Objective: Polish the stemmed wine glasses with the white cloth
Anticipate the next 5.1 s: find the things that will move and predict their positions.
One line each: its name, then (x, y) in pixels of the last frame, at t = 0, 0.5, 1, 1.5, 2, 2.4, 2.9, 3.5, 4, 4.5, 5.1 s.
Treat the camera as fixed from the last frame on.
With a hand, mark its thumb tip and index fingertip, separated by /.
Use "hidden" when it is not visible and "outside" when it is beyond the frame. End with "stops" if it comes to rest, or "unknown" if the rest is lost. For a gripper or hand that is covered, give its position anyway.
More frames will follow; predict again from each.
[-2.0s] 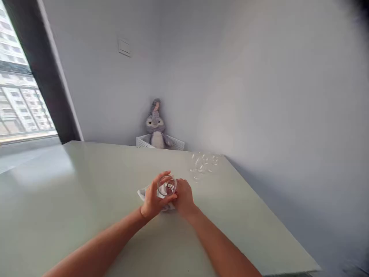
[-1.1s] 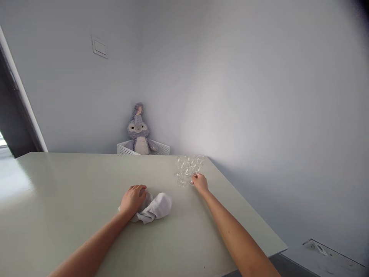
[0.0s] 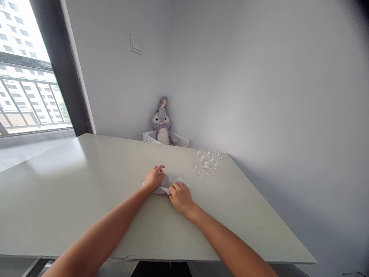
white cloth: (166, 185) (188, 199) (180, 209) (183, 211) (183, 212) (183, 206) (179, 211) (200, 198) (177, 178) (126, 164) (179, 204)
left hand: (163, 172)/(165, 168) (179, 186)/(179, 188) (173, 192)/(178, 186) (168, 208)/(171, 205) (168, 194)/(171, 196) (170, 174)/(176, 177) (165, 191)/(166, 191) (157, 172)/(159, 171) (160, 178)/(164, 173) (162, 186)/(166, 180) (160, 177)/(163, 170)
right hand: (170, 194)/(170, 195) (195, 190)/(196, 190) (204, 203)/(201, 200) (201, 206)/(194, 205) (209, 213)/(200, 210) (210, 202)/(205, 200) (188, 192)/(189, 194) (196, 172)/(199, 177) (168, 176)/(173, 167) (116, 163)/(120, 156) (170, 199)/(171, 185)

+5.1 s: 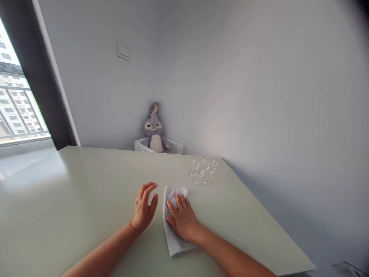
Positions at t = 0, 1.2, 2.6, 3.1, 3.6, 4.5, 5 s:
white cloth: (176, 221) (167, 237) stops
clear stemmed wine glass: (205, 175) (205, 175) (205, 175) (205, 175) (204, 175) (195, 180) (131, 185)
clear stemmed wine glass: (197, 174) (184, 176) (123, 161) stops
clear stemmed wine glass: hidden (197, 168) (158, 176) (147, 180) (106, 169) (109, 166) (110, 162)
left hand: (155, 196)/(157, 187) (163, 197)/(164, 199) (135, 186)/(135, 175) (151, 183)/(151, 181) (115, 172)/(113, 172) (114, 177)/(113, 172) (138, 185)/(138, 185)
right hand: (167, 218)/(168, 201) (187, 187)/(187, 178) (152, 181)/(151, 180) (203, 186)/(207, 184) (201, 179)/(201, 179) (188, 185)/(189, 184) (151, 196)/(151, 180)

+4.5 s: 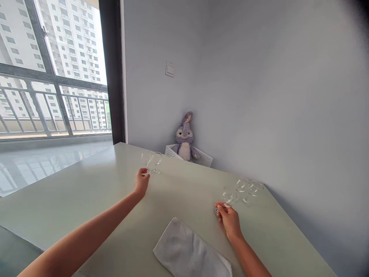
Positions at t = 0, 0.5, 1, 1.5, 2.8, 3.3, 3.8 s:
clear stemmed wine glass: (225, 200) (162, 188) (141, 169) stops
clear stemmed wine glass: (242, 190) (242, 190) (242, 190) (241, 188) (153, 169) stops
clear stemmed wine glass: (253, 189) (253, 189) (253, 189) (253, 189) (253, 189) (253, 190) (184, 192)
left hand: (149, 175)/(149, 170) (167, 188)/(167, 188) (148, 172)/(146, 172) (140, 175)/(138, 170) (157, 173)/(156, 173) (154, 179)/(153, 175) (189, 200)/(188, 196)
right hand: (217, 204)/(217, 202) (178, 203)/(179, 187) (222, 208)/(221, 203) (232, 191)/(235, 189) (240, 210)/(240, 208) (243, 193)/(246, 193) (183, 199)/(182, 191)

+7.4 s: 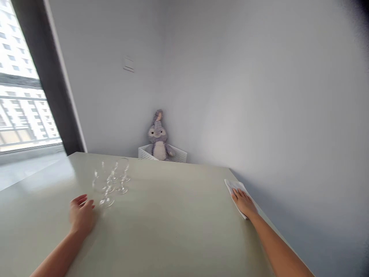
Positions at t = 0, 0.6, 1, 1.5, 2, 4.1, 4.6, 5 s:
white cloth: (238, 195) (199, 209) (175, 219) (153, 236) (155, 236) (173, 227) (172, 237) (192, 222)
clear stemmed wine glass: (103, 191) (103, 191) (103, 190) (104, 191) (104, 189) (166, 200) (166, 199) (170, 199)
left hand: (95, 199)/(89, 195) (104, 196)/(94, 193) (106, 197)/(105, 194) (96, 210)/(96, 208) (92, 201)/(98, 200) (168, 197)/(173, 198) (166, 195)/(168, 196) (169, 197)/(172, 192)
right hand: (234, 195)/(236, 190) (189, 210)/(191, 198) (166, 225)/(165, 210) (152, 251)/(147, 230) (155, 245)/(149, 236) (169, 217)/(167, 219) (173, 214)/(169, 217) (183, 204)/(176, 207)

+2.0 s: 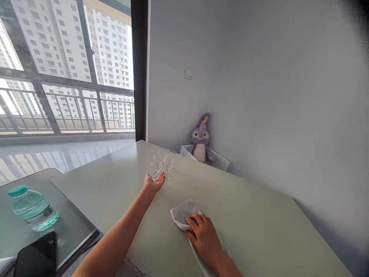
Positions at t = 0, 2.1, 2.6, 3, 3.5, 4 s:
white cloth: (189, 223) (210, 225) (207, 233) (231, 229) (223, 230) (213, 228)
clear stemmed wine glass: (157, 169) (206, 196) (206, 195) (210, 197) stops
left hand: (150, 175)/(152, 175) (208, 194)/(213, 197) (206, 192)/(208, 193) (210, 194)/(213, 192) stops
right hand: (189, 231)/(185, 220) (207, 212)/(204, 214) (211, 212)/(205, 213) (224, 207)/(215, 207) (220, 206)/(211, 210) (221, 206)/(214, 208)

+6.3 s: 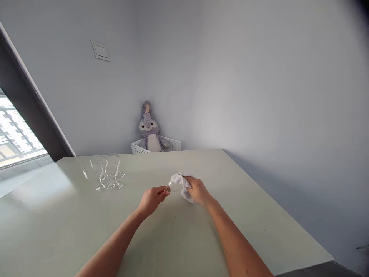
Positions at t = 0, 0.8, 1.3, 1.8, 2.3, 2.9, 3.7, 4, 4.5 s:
white cloth: (182, 186) (184, 195) (176, 188) (162, 206) (155, 206) (151, 227) (151, 227) (151, 227) (151, 221)
clear stemmed wine glass: (174, 185) (180, 184) (177, 178) (158, 186) (129, 179) (187, 176) (213, 162) (208, 163) (208, 163)
left hand: (167, 191)/(165, 198) (174, 197)/(177, 200) (168, 193)/(170, 191) (164, 185)/(165, 184) (131, 172)/(125, 173) (177, 198)/(171, 182) (133, 184)/(132, 182) (115, 180)/(102, 181) (124, 177)/(117, 175)
right hand: (187, 184)/(180, 180) (194, 174)/(182, 182) (178, 182)/(174, 184) (162, 201)/(164, 207) (164, 211)/(162, 199) (181, 181)/(180, 181) (214, 170)/(216, 168) (162, 208)/(163, 203) (161, 198)/(164, 205)

